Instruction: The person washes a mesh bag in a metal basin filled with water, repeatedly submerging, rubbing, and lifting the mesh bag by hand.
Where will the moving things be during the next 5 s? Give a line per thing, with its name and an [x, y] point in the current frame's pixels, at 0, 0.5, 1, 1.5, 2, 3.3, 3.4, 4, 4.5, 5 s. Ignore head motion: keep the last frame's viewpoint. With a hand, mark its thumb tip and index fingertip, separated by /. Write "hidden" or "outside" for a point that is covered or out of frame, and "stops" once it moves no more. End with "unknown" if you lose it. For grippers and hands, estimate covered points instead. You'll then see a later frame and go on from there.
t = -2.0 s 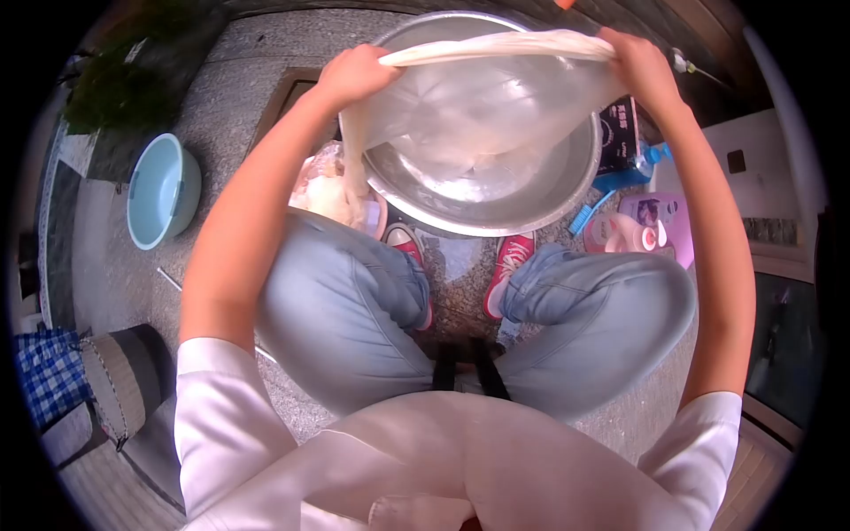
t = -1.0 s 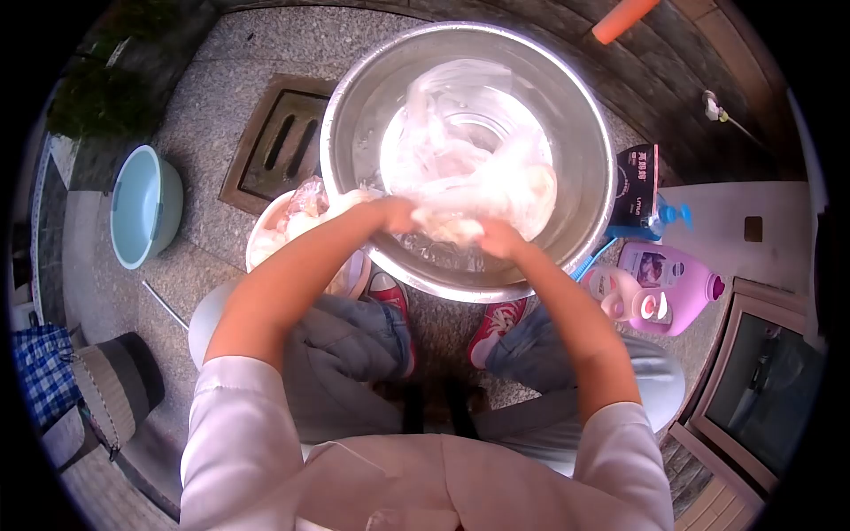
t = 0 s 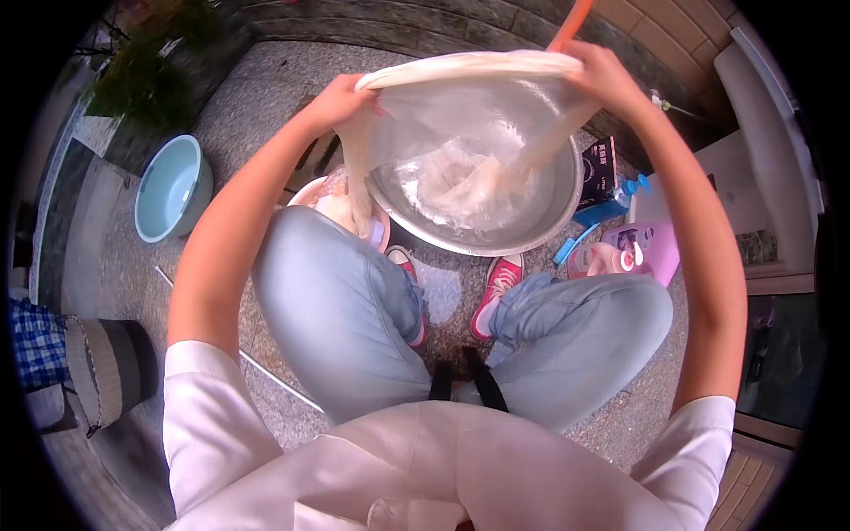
translucent cream mesh bag: [471, 126] [448, 124] [427, 130] [436, 123] [449, 182] [364, 161] [347, 168] [397, 178] [433, 198] [459, 191]
left hand: [377, 93]/[382, 98] [354, 108]/[353, 106] [315, 94]/[327, 92] [350, 85]/[359, 86] [375, 179]/[383, 178] [263, 172]/[273, 163] [255, 182]/[264, 172] [372, 178]/[378, 165] [377, 193]/[381, 171] [425, 197]/[423, 181]
right hand: [566, 74]/[560, 60] [544, 47]/[541, 37] [486, 80]/[495, 82] [502, 75]/[511, 88] [502, 173]/[511, 178] [419, 131]/[413, 135] [392, 136]/[387, 140] [405, 200]/[398, 168] [492, 211]/[492, 206] [506, 203]/[503, 195]

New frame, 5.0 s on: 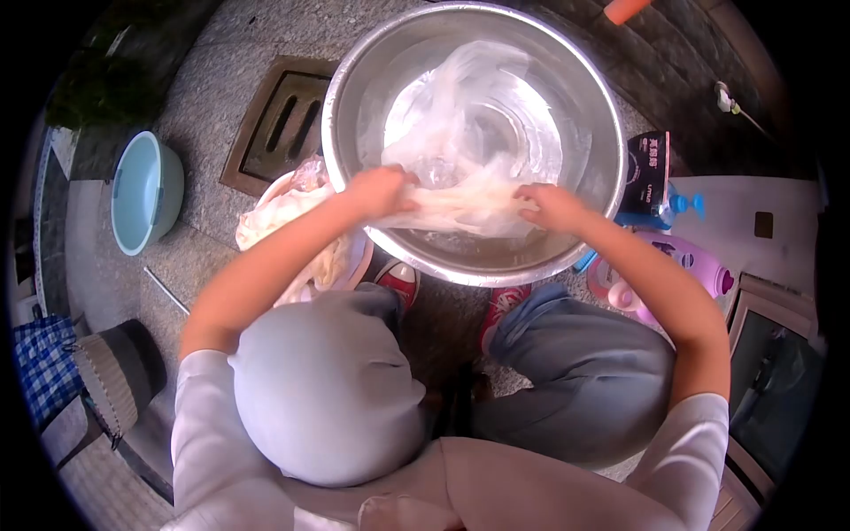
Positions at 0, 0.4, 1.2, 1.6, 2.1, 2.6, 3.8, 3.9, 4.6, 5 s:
translucent cream mesh bag: [461, 199] [457, 198] [466, 216] [448, 199] [440, 199] [456, 170] [492, 218] [488, 212] [449, 189] [439, 186]
left hand: [414, 209]/[413, 183] [436, 171]/[433, 175] [378, 145]/[346, 143] [389, 154]/[414, 144] [393, 181]/[392, 169] [371, 81]/[385, 72] [329, 17]/outside [412, 66]/[421, 25] [427, 149]/[427, 139] [397, 156]/[397, 152]
right hand: [524, 218]/[520, 202] [498, 209]/[494, 203] [634, 165]/[651, 162] [479, 168]/[490, 169] [481, 175]/[482, 163] [575, 117]/[585, 128] [764, 96]/[758, 90] [719, 87]/[700, 76] [476, 184]/[474, 158] [479, 171]/[480, 158]

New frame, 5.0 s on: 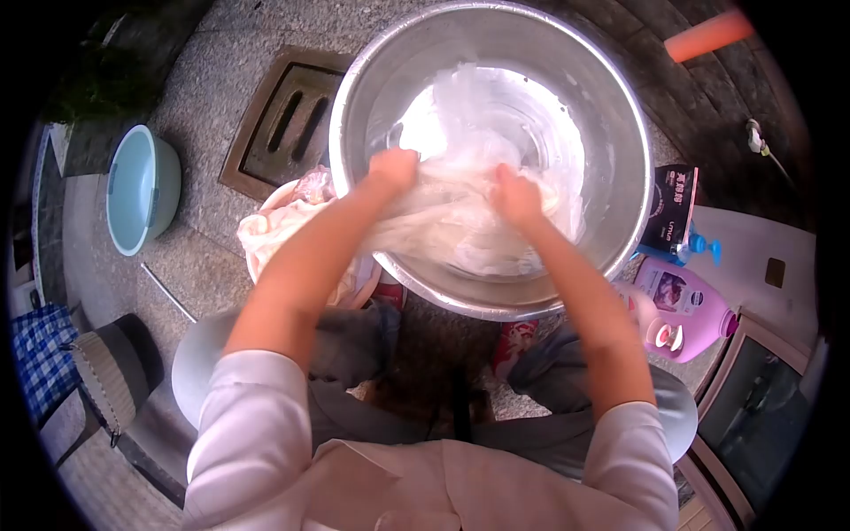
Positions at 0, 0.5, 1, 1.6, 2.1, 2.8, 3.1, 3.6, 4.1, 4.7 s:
translucent cream mesh bag: [454, 206] [488, 216] [491, 250] [506, 243] [493, 227] [475, 200] [474, 195] [469, 205] [481, 189] [502, 204]
left hand: [411, 171]/[411, 164] [426, 130]/[421, 132] [363, 122]/[347, 100] [395, 56]/[378, 61] [404, 158]/[418, 160] [433, 142]/[431, 119] [439, 152]/[434, 116] [438, 181]/[427, 126] [430, 172]/[435, 104] [377, 65]/outside
right hand: [498, 191]/[500, 178] [591, 127]/[583, 127] [717, 168]/[695, 157] [749, 180]/[726, 165] [619, 186]/[603, 164] [550, 136]/[545, 134] [527, 145]/[518, 142] [510, 182]/[526, 149] [549, 166]/[566, 106] [662, 137]/[709, 72]

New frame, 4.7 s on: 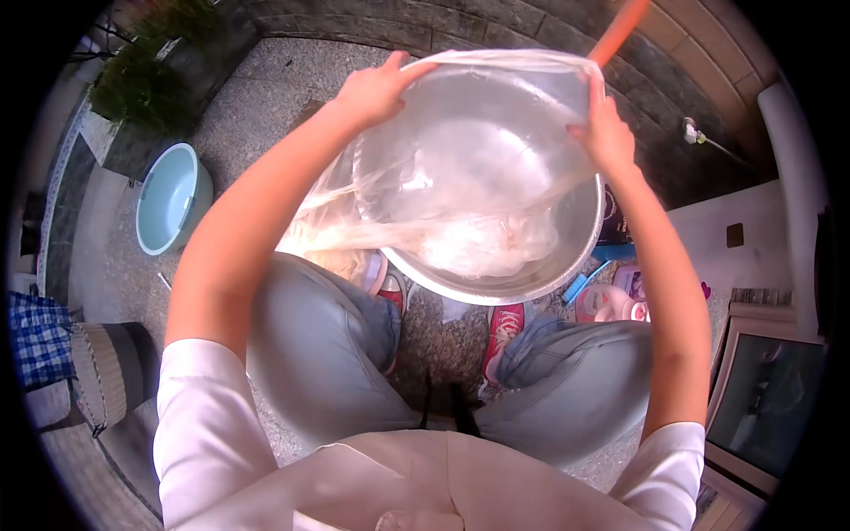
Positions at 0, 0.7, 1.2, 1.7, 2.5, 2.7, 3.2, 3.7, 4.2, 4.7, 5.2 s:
translucent cream mesh bag: [471, 186] [485, 177] [489, 193] [489, 182] [487, 195] [484, 203] [476, 206] [464, 213] [449, 209] [450, 223] [451, 215]
left hand: [396, 103]/[432, 65] [377, 39]/[439, 3] [407, 97]/[446, 51] [414, 113]/[446, 68] [432, 107]/[445, 90] [433, 168]/[447, 122] [430, 164]/[423, 149] [421, 147]/[425, 139] [438, 138]/[431, 132] [431, 199]/[436, 190] [418, 193]/[418, 170]
right hand: [575, 131]/[593, 76] [643, 92]/[665, 44] [591, 148]/[609, 102] [601, 147]/[607, 111] [621, 139]/[611, 136] [616, 136]/[602, 121] [583, 155]/[577, 160] [553, 179]/[551, 180] [492, 169]/[500, 164] [461, 206]/[461, 202] [490, 205]/[493, 194]

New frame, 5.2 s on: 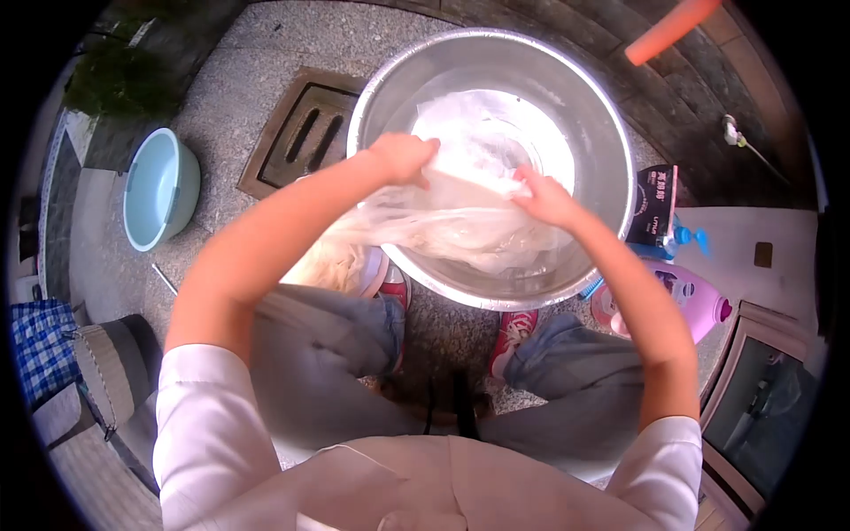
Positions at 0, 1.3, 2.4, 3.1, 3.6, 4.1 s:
translucent cream mesh bag: [465, 210] [473, 239] [489, 211] [459, 207] [472, 202] [488, 206]
left hand: [426, 184]/[426, 154] [416, 73]/[434, 66] [472, 169]/[467, 147] [430, 201]/[435, 197] [440, 144]/[440, 124] outside
right hand: [511, 199]/[515, 184] [598, 262]/[606, 215] [559, 171]/[546, 164] [477, 200]/[481, 193] [541, 172]/[543, 160] [675, 134]/[674, 114]

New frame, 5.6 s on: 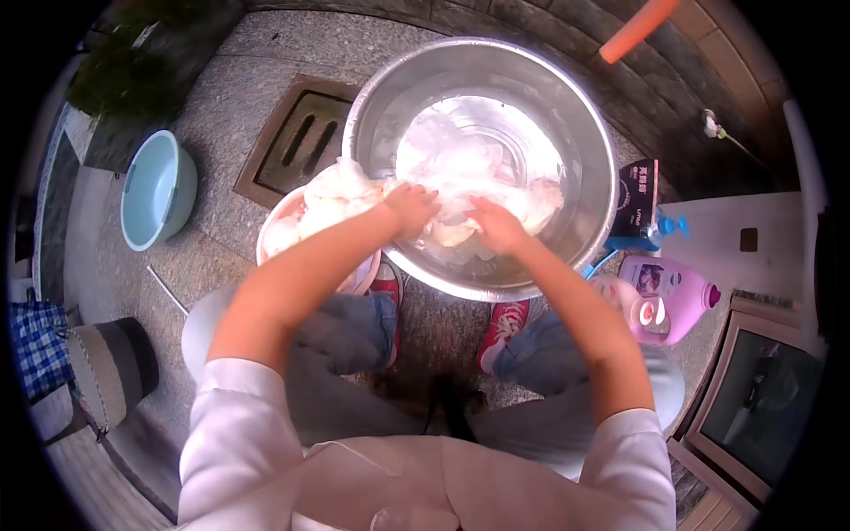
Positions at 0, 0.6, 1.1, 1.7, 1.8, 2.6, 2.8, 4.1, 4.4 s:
translucent cream mesh bag: [456, 196] [464, 200] [485, 212] [477, 223] [481, 227] [471, 223] [467, 218] [485, 151] [479, 194]
left hand: [417, 224]/[437, 206] [426, 176]/[430, 176] [454, 152]/[402, 102] [457, 200]/[489, 153] [460, 243]/[476, 181] [441, 227]/[438, 207] [428, 242]/[428, 220] outside [412, 187]/[417, 165]
right hand: [480, 230]/[466, 213] [505, 178]/[497, 174] [626, 139]/[630, 169] [537, 225]/[515, 186] [505, 268]/[496, 227] [500, 252]/[507, 230] [506, 222]/[498, 222] [692, 68]/[674, 39] [558, 176]/[541, 153]

